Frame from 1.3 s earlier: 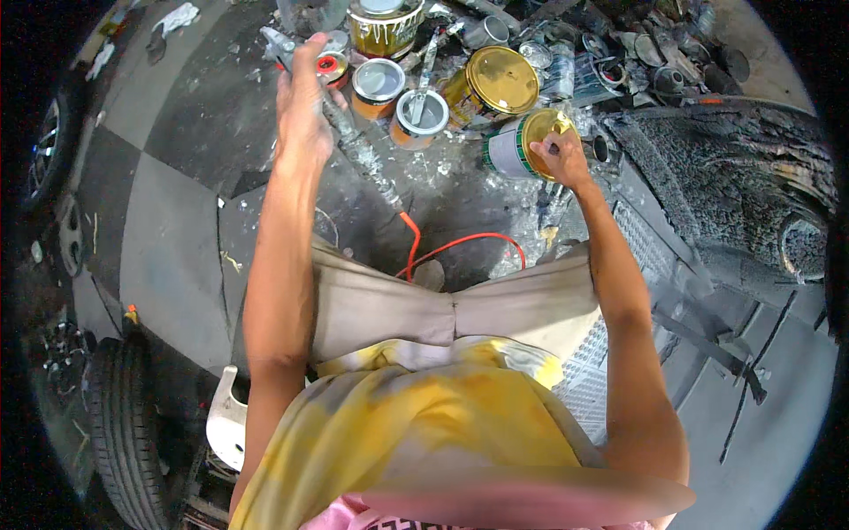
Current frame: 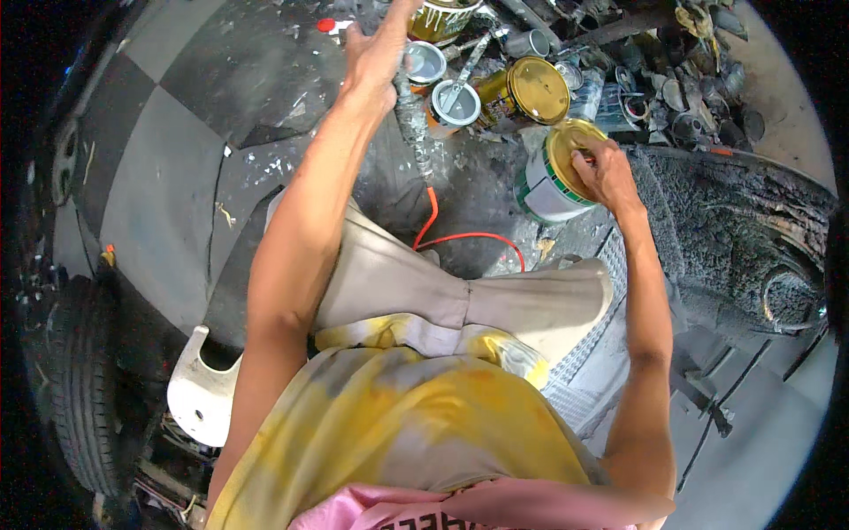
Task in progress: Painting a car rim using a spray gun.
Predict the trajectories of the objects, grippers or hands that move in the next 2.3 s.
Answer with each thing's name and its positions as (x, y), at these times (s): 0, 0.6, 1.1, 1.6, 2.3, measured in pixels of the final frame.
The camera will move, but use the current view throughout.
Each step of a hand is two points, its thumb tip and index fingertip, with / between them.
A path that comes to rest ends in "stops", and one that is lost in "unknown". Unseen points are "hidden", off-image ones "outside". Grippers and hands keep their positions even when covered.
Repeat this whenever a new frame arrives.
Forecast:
green and white can with gold lid: (562, 172) (540, 161) (550, 154) (562, 153) (570, 153)
left hand: outside/(383, 14) outside/(348, 28) outside/(332, 28) outside/(331, 22) outside/(337, 23)
right hand: (575, 155)/(577, 138) (513, 129)/(520, 108) (504, 113)/(502, 93) (512, 118)/(503, 94) (521, 114)/(517, 97)

